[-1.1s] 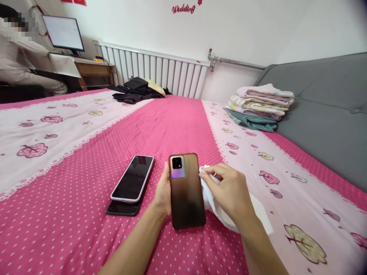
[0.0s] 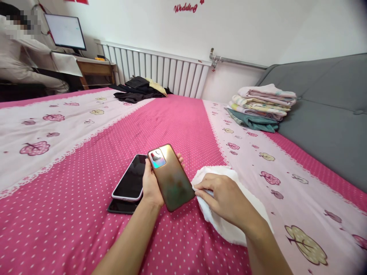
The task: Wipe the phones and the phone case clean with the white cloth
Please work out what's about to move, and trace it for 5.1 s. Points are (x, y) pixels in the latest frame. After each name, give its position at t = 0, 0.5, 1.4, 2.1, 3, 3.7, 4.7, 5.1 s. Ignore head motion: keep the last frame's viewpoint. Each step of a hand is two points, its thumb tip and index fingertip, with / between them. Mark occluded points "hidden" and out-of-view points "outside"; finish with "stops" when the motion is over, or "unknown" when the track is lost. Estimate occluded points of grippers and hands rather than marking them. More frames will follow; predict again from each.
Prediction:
phone in brown translucent case: (171, 177) (170, 176) (178, 181) (180, 182) (182, 185) (185, 187) (192, 197) (188, 191)
white cloth: (231, 203) (227, 204) (235, 199) (237, 199) (236, 199) (236, 198) (240, 202) (238, 201)
left hand: (151, 158)/(176, 154) (149, 160)/(172, 153) (159, 160)/(185, 159) (161, 159)/(189, 161) (167, 161)/(194, 166) (171, 162)/(194, 167) (185, 169)/(206, 177) (176, 163)/(199, 170)
right hand: (199, 189)/(195, 197) (201, 186)/(195, 191) (191, 178)/(184, 177) (196, 182)/(188, 183) (196, 180)/(185, 176) (192, 176)/(185, 170) (210, 165)/(202, 160) (202, 171)/(195, 170)

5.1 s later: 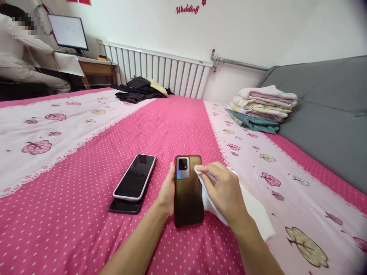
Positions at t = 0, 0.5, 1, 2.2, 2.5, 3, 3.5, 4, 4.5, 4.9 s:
phone in brown translucent case: (189, 191) (183, 186) (181, 182) (184, 188) (182, 186) (178, 180) (177, 181) (183, 186) (184, 186) (180, 183)
white cloth: (239, 202) (236, 199) (234, 199) (233, 196) (233, 198) (232, 202) (233, 201) (238, 200) (238, 202) (235, 204)
left hand: (177, 163)/(200, 171) (168, 161)/(196, 166) (168, 161)/(194, 165) (177, 164)/(191, 169) (173, 162)/(189, 168) (166, 159)/(183, 163) (162, 158)/(184, 160) (168, 160)/(193, 163) (167, 159)/(194, 162) (162, 159)/(188, 159)
right hand: (203, 172)/(196, 171) (191, 195)/(181, 198) (180, 206)/(172, 210) (187, 183)/(178, 181) (185, 188)/(178, 189) (183, 207)/(175, 213) (185, 199)/(177, 203) (195, 177)/(189, 175) (200, 175)/(196, 175) (199, 189)/(193, 191)

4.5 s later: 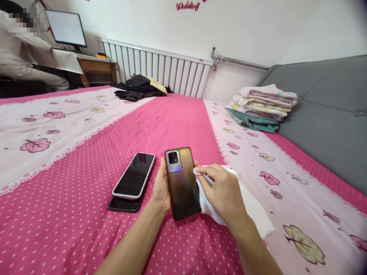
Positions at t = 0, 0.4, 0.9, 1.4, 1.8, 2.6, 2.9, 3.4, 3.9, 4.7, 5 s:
phone in brown translucent case: (183, 184) (179, 182) (188, 188) (192, 196) (190, 193) (185, 187) (179, 181) (173, 177) (172, 177) (173, 178) (174, 180)
white cloth: (237, 200) (234, 202) (235, 201) (233, 200) stops
left hand: (167, 158)/(193, 161) (162, 157)/(188, 158) (173, 160)/(198, 166) (184, 165)/(206, 175) (180, 162)/(204, 173) (171, 159)/(197, 165) (163, 157)/(188, 158) (153, 158)/(176, 154) (152, 160)/(175, 156) (155, 160)/(177, 158) (157, 159)/(180, 160)
right hand: (200, 173)/(195, 173) (198, 187)/(192, 189) (199, 177)/(194, 177) (212, 163)/(208, 160) (210, 164)/(207, 161) (202, 176)/(199, 180) (200, 182)/(196, 189) (199, 185)/(195, 192) (195, 191)/(189, 193) (187, 201)/(183, 204) (187, 203)/(183, 205)

